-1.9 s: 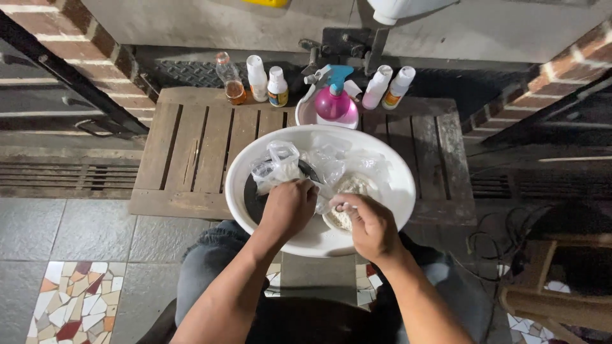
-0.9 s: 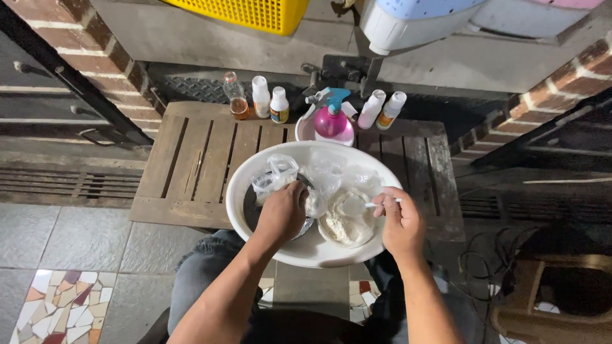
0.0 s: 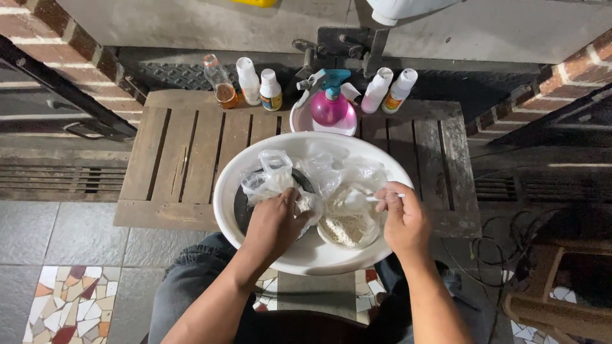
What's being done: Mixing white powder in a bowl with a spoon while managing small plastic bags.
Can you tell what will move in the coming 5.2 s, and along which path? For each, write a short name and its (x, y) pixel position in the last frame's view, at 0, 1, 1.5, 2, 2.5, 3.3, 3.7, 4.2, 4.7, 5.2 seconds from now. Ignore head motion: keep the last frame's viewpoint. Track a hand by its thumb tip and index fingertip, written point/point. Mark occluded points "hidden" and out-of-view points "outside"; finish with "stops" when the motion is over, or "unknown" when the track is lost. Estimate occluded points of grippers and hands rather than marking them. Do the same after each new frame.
white plastic spoon: (371, 199) (374, 198) (374, 200) (374, 202) (379, 204) (379, 207) (373, 205) (361, 212) (373, 205) (379, 202)
left hand: (308, 216)/(297, 202) (300, 206)/(297, 204) (301, 206)/(303, 207) (302, 207)/(304, 206) (302, 207)/(303, 205) (293, 225)/(286, 230) (288, 213)/(283, 221) (291, 208)/(288, 208) (296, 210)/(296, 208) (296, 212)/(297, 209)
right hand: (395, 192)/(384, 188) (400, 191)/(389, 185) (397, 191)/(387, 187) (394, 192)/(384, 188) (419, 194)/(412, 182) (414, 204)/(403, 198) (401, 199)/(391, 192) (372, 206)/(365, 200) (392, 198)/(382, 194) (403, 195)/(394, 188)

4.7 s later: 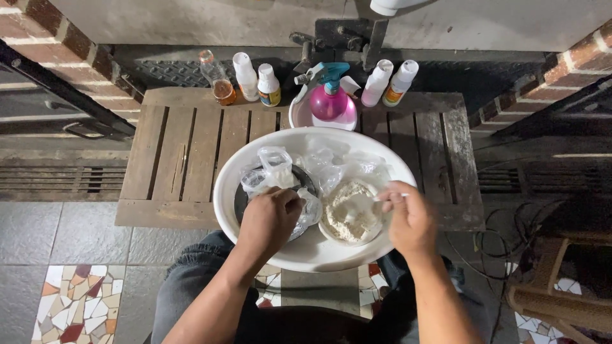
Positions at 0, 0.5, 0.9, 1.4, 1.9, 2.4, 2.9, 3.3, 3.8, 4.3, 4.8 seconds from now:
white plastic spoon: (375, 199) (381, 196) (383, 193) (385, 194) (385, 194) (388, 199) (325, 217) (375, 195) (371, 198) (382, 194) (382, 195)
left hand: (297, 205)/(297, 203) (297, 206)/(298, 204) (296, 207)/(298, 205) (298, 209)/(298, 207) (302, 210)/(303, 205) (301, 206)/(299, 206) (297, 202)/(290, 214) (298, 205)/(296, 205) stops
right hand: (394, 191)/(384, 187) (405, 188)/(396, 181) (412, 185)/(402, 178) (412, 185)/(403, 178) (416, 184)/(408, 177) (431, 190)/(425, 177) (353, 229)/(336, 224) (397, 189)/(389, 185) (389, 193)/(380, 189) (413, 187)/(401, 182) (410, 188)/(400, 181)

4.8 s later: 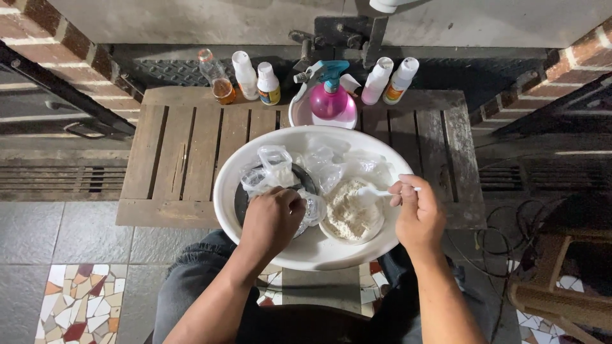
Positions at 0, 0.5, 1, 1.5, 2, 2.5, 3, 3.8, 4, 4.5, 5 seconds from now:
white plastic spoon: (382, 193) (380, 194) (383, 193) (376, 202) (347, 212) (381, 197) stops
small clear plastic bag of powder: (311, 209) (311, 210) (311, 210) (311, 210) (310, 209) (308, 204) (307, 205) (302, 196) (299, 197) (301, 201) (301, 205)
left hand: (297, 207)/(296, 207) (297, 209)/(297, 210) (296, 209)/(297, 208) (297, 208)/(298, 207) (295, 201)/(289, 217) (292, 200)/(295, 198) (318, 219)/(310, 202) (296, 198)/(295, 201) (303, 215)/(300, 205) (305, 211)/(295, 207) (301, 213)/(301, 197)
right hand: (410, 186)/(400, 180) (405, 186)/(395, 181) (413, 186)/(402, 179) (421, 195)/(412, 183) (373, 221)/(362, 209) (414, 192)/(405, 186) stops

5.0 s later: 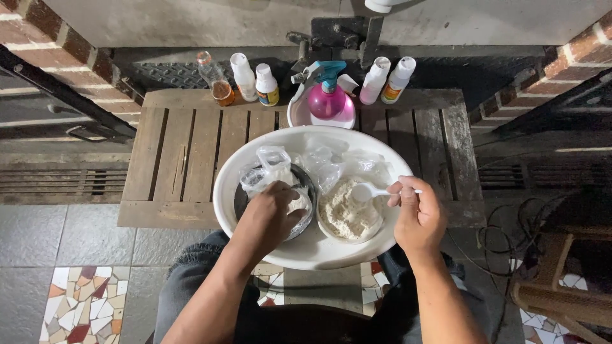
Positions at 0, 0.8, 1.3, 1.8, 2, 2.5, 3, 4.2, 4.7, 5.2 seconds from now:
left hand: (299, 212)/(300, 197) (290, 209)/(293, 206) (291, 201)/(289, 197) (294, 201)/(294, 202) (289, 199)/(288, 200) (296, 201)/(292, 200) (290, 202)/(293, 198) (301, 200)/(294, 196) (302, 197)/(294, 195) (299, 203)/(294, 197)
right hand: (409, 187)/(399, 182) (405, 188)/(395, 182) (393, 190)/(383, 185) (397, 188)/(387, 184) (400, 187)/(390, 183) (397, 187)/(387, 183) (394, 188)/(384, 184) (399, 187)/(389, 182) (400, 186)/(390, 182) (428, 185)/(420, 173)

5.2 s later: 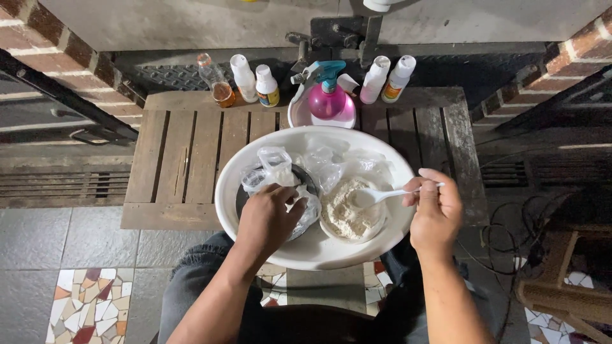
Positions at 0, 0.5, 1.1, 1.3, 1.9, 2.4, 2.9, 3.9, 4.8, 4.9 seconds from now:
white plastic spoon: (390, 193) (338, 210) (375, 190) (376, 192) (383, 192) (383, 192) (383, 192) (384, 191) (341, 209) (368, 202)
right hand: (429, 183)/(421, 172) (362, 208)/(347, 206) (402, 183)/(393, 178) (404, 185)/(393, 181) (410, 183)/(400, 179) (409, 184)/(398, 179) (410, 185)/(399, 179) (413, 183)/(402, 176) (368, 221)/(353, 212) (399, 204)/(389, 196)

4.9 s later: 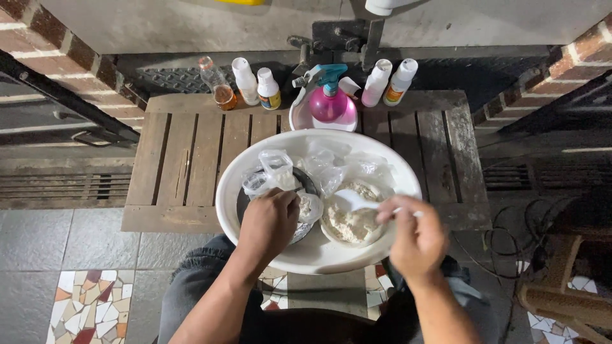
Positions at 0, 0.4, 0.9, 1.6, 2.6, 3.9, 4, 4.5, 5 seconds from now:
white plastic spoon: (369, 204) (379, 195) (384, 193) (385, 194) (389, 192) (395, 195) (381, 198) (352, 210) (384, 194)
right hand: (401, 207)/(391, 199) (403, 188)/(392, 182) (409, 185)/(399, 179) (410, 186)/(399, 179) (412, 184)/(402, 177) (432, 185)/(422, 174) (424, 190)/(416, 177) (376, 216)/(363, 211) (412, 185)/(403, 180)

